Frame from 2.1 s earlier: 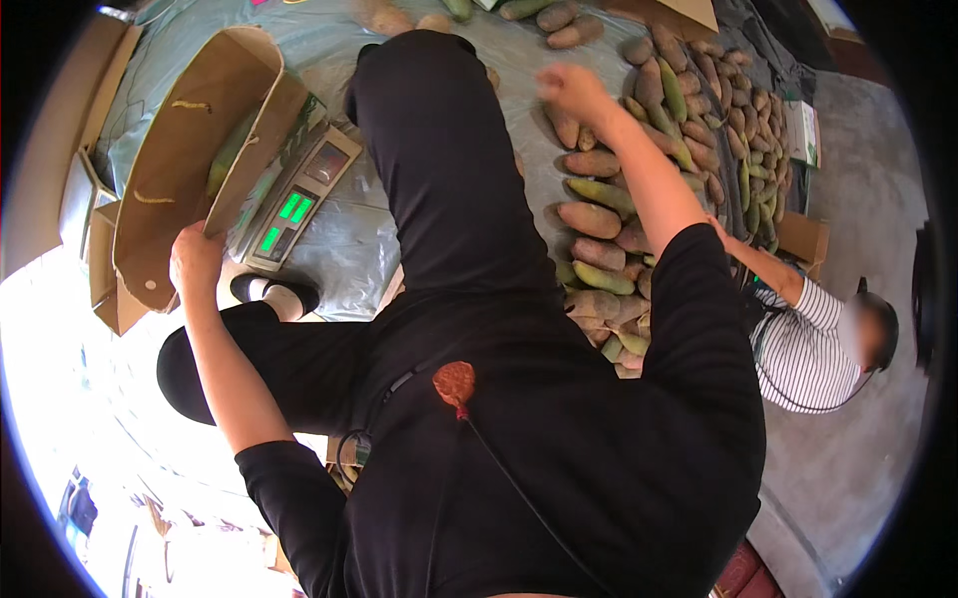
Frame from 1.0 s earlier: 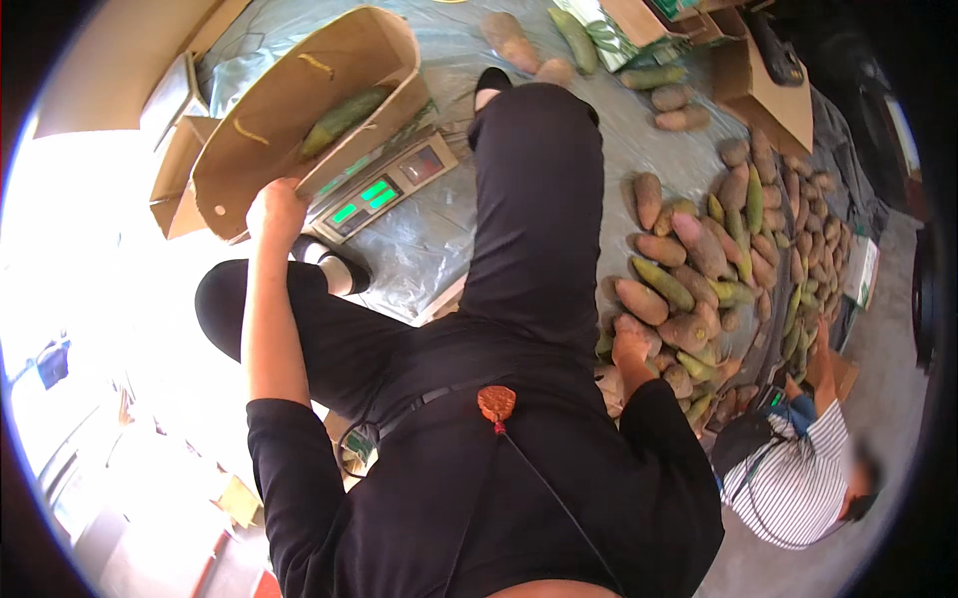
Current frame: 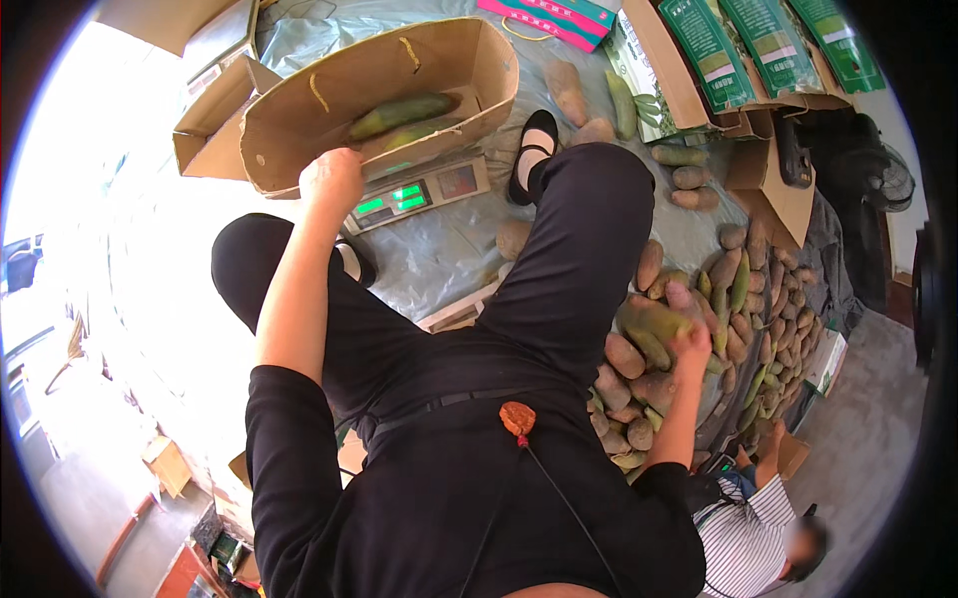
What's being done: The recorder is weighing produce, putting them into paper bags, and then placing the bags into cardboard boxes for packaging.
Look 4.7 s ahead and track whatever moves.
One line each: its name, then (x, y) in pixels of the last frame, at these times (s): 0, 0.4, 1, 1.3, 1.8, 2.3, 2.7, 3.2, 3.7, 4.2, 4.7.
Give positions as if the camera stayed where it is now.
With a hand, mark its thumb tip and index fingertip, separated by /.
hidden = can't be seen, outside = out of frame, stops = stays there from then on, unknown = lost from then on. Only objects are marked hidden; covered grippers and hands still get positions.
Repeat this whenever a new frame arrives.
open cardboard gift box with yellow handles: (382, 108) (374, 106) (370, 109) (370, 110) (376, 110) (375, 110) (372, 112) (379, 109) (363, 121) (336, 120) (377, 106)
long green radish: (659, 320) (633, 51) hidden hidden hidden hidden hidden (415, 138) stops
stubby brown radish: hidden hidden hidden (591, 411) (591, 411) (582, 409) (603, 390) (680, 190) (441, 56) (348, 142) (348, 142)
left hand: (357, 178)/(356, 170) (350, 176)/(352, 175) (348, 173)/(347, 170) (346, 178)/(340, 167) (342, 177)/(336, 166) (347, 183)/(342, 172) (352, 186)/(347, 178) (352, 182)/(355, 180) (353, 179)/(356, 179) (342, 178)/(344, 172) (348, 177)/(344, 165)
right hand: (682, 331)/(689, 318) (712, 75)/(714, 46) (578, 59)/(573, 46) (655, 227)/(656, 219) (589, 387)/(595, 371) (582, 411)/(585, 402) (591, 396)/(608, 389) (670, 204)/(700, 178) (445, 75)/(449, 16) (379, 86)/(386, 51) (627, 265)/(630, 259)

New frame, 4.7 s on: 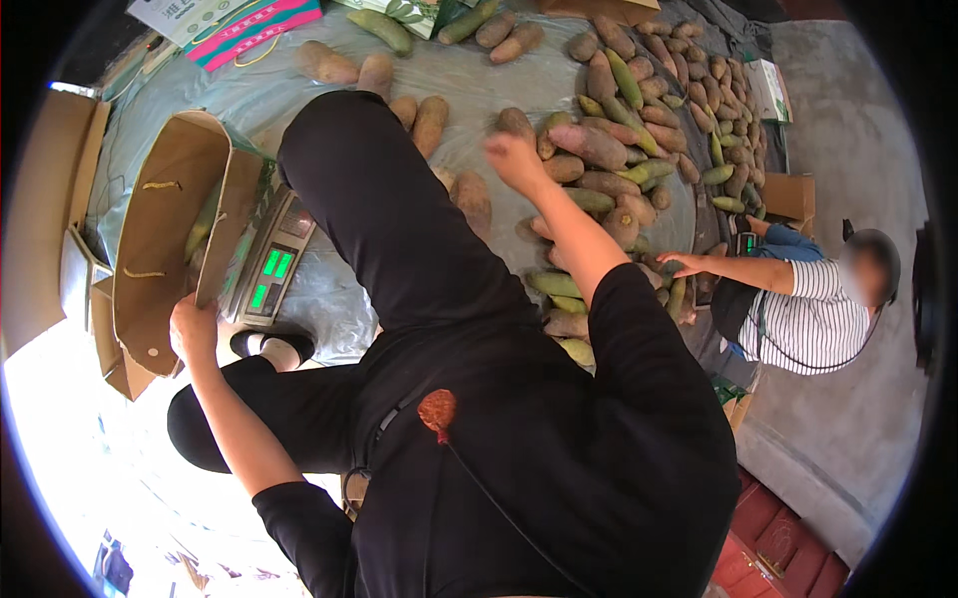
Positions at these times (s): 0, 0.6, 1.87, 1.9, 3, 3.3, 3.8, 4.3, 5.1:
open cardboard gift box with yellow handles: (183, 236) (177, 238) (181, 240) (181, 241) (182, 243) (186, 237) (186, 233) (196, 220) (181, 237)
large tapered pink radish: (621, 227) (613, 232) (610, 229) (609, 227) (255, 50) (206, 176) (211, 193) stops
right hand: (488, 155)/(489, 147) (609, 226)/(627, 193) (600, 239)/(610, 210) (600, 240)/(610, 210) (240, 83)/outside (188, 134)/(177, 92) (508, 128)/(508, 111) (578, 267)/(576, 261) (534, 288)/(528, 282)

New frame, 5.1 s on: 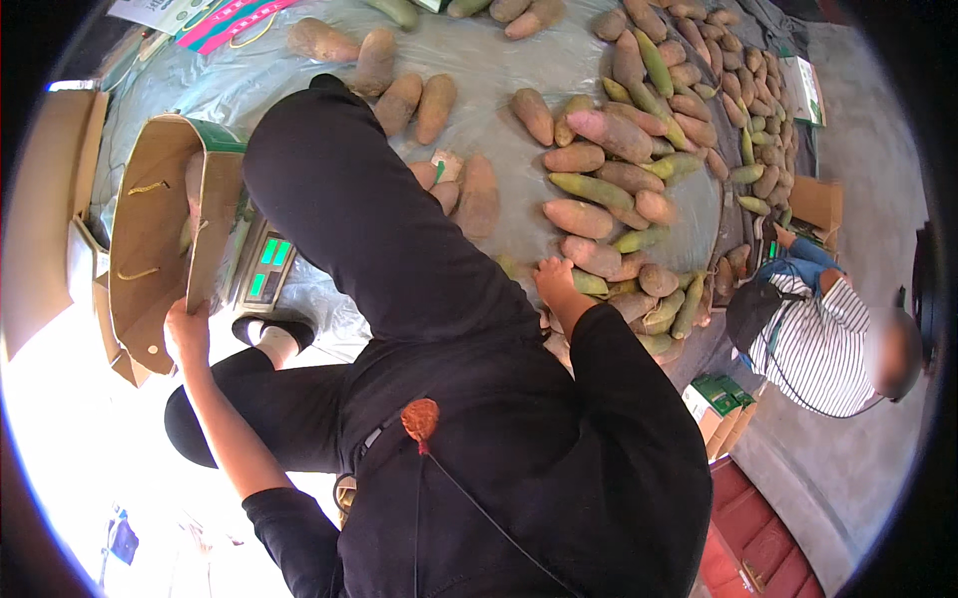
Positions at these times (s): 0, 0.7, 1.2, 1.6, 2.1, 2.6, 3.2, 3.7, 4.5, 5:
open cardboard gift box with yellow handles: (174, 236) (170, 239) (169, 238) (168, 244) (168, 243) (174, 235) (170, 238) (172, 240) (169, 244) (163, 254)
smooth green radish: (581, 280) (582, 267) (537, 157) outside (177, 230) stops
curved yellow-green radish: (591, 190) (591, 190) (591, 190) (591, 190) (591, 190) (591, 190) (589, 189) (588, 191) (540, 177) (559, 156)
left hand: (204, 303)/(195, 301) (213, 300)/(206, 298) (215, 294)/(208, 289) (208, 299)/(206, 288) (207, 300)/(202, 293) (208, 296)/(201, 290) (203, 302)/(196, 298) (206, 308)/(197, 307) (210, 310)/(201, 306) (185, 324)/(171, 302)
right hand: (544, 282)/(538, 274) (567, 264)/(562, 258) (558, 150)/(562, 125) outside (369, 32)/(371, 8) (556, 219)/(555, 217) (604, 215)/(622, 195) (606, 198)/(629, 191) (550, 209)/(577, 201) (574, 165)/(579, 172)

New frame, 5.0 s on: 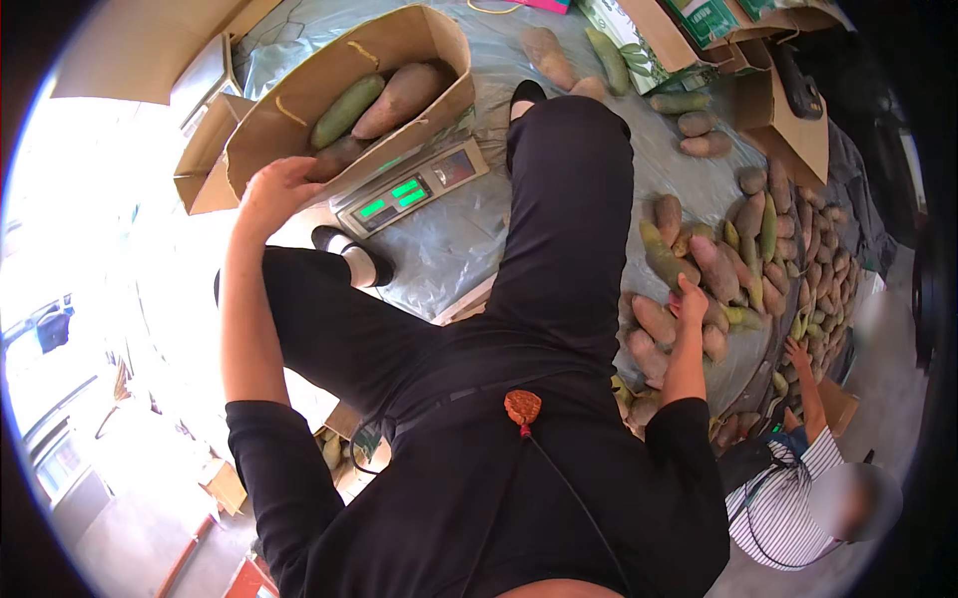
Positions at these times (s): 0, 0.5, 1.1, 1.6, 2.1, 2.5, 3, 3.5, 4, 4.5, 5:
curved yellow-green radish: (668, 262) (667, 80) (341, 149) stops
slender pinkish-brown radish: (613, 400) (613, 400) (613, 400) (613, 400) (613, 400) (605, 398) (612, 407) (625, 400) (648, 192) (327, 115) (325, 128)
left hand: (314, 187)/(311, 159) (257, 188)/(237, 161) (252, 189)/(237, 168) (252, 181)/(239, 163) (227, 184)/(215, 170) (239, 176)/(227, 162) (250, 187)/(236, 170) (255, 191)/(244, 176) (258, 190)/(247, 176) (254, 197)/(243, 180) (244, 197)/(238, 181)
right hand: (679, 275)/(678, 282) (729, 127)/(719, 118) (594, 67)/(593, 45) (654, 314)/(654, 307) (616, 368)/(620, 363) (602, 400)/(612, 388) (605, 416)/(620, 397) (605, 408)/(618, 398) (646, 222)/(655, 197) (403, 61)/(399, 13) (636, 262)/(640, 253)

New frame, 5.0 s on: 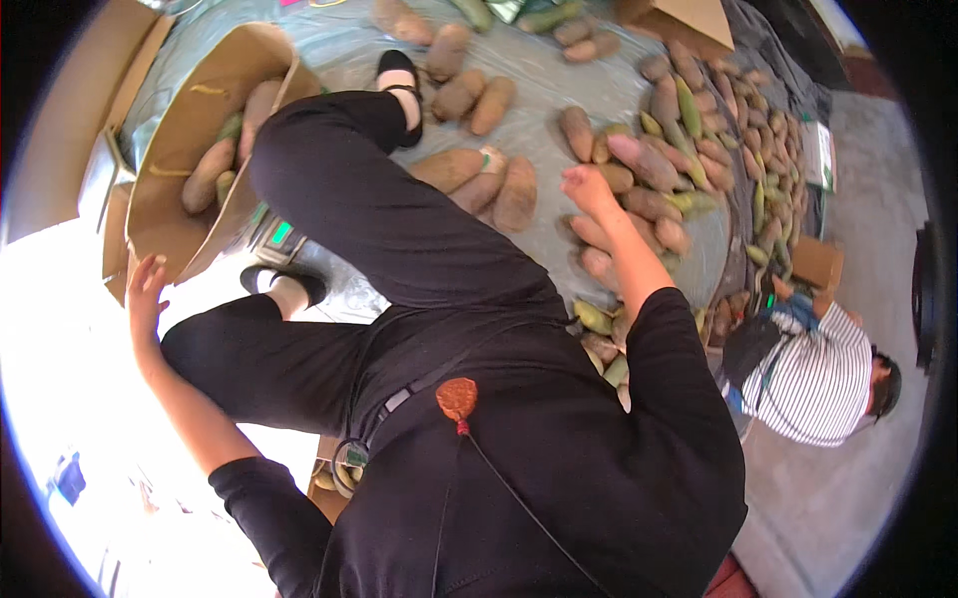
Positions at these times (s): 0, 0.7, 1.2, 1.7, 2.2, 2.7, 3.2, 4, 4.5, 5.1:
thick dusty pink radish: (600, 266) (600, 266) (614, 274) (615, 280) (612, 286) (575, 262) (565, 209) (313, 7) (550, 132) (560, 173)
left hand: (160, 267)/(153, 255) (155, 265)/(150, 257) (154, 262)/(149, 255) (154, 266)/(148, 258) (156, 275)/(150, 263) (166, 261)/(157, 249) (175, 264)/(164, 253) (176, 264)/(167, 251) (172, 268)/(162, 252) (177, 256)/(168, 243)
right hand: (562, 185)/(563, 175) (557, 257)/(560, 254) (592, 261)/(601, 259) (584, 291)/(580, 281) (579, 296)/(576, 288) (569, 262)/(574, 241) (561, 200)/(571, 165) outside (556, 132)/(572, 97) (539, 65)/(536, 64)

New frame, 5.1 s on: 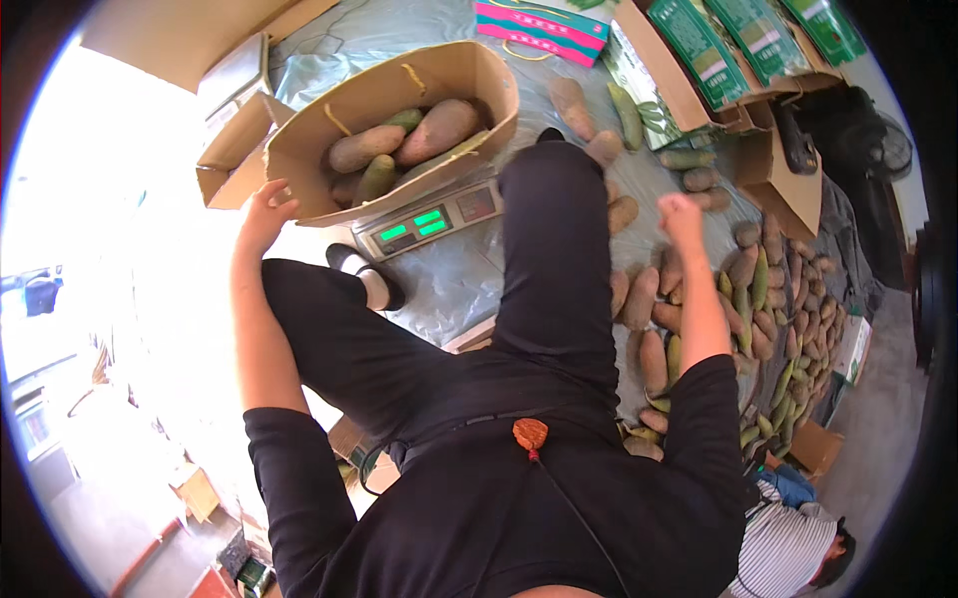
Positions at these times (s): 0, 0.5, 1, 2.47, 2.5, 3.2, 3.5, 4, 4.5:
open cardboard gift box with yellow handles: (392, 135) (392, 135) (383, 136) (254, 303) (254, 314) (284, 398) (284, 398) (284, 398) hidden
left hand: (296, 204)/(288, 186) (288, 196)/(262, 178) (273, 186)/(274, 182) (217, 355)/(229, 348) (217, 366)/(228, 359) (251, 434)/(246, 441) (221, 373)/(209, 374) (307, 188)/(304, 156) (324, 180)/(320, 163)
right hand: (661, 202)/(659, 199) (498, 67)/(494, 49) (498, 87)/(500, 69) (269, 238)/(285, 197) (266, 260)/(279, 217) (254, 274)/(253, 258) (327, 114)/(332, 103) (591, 36)/(587, 31) (774, 25)/(787, 28)

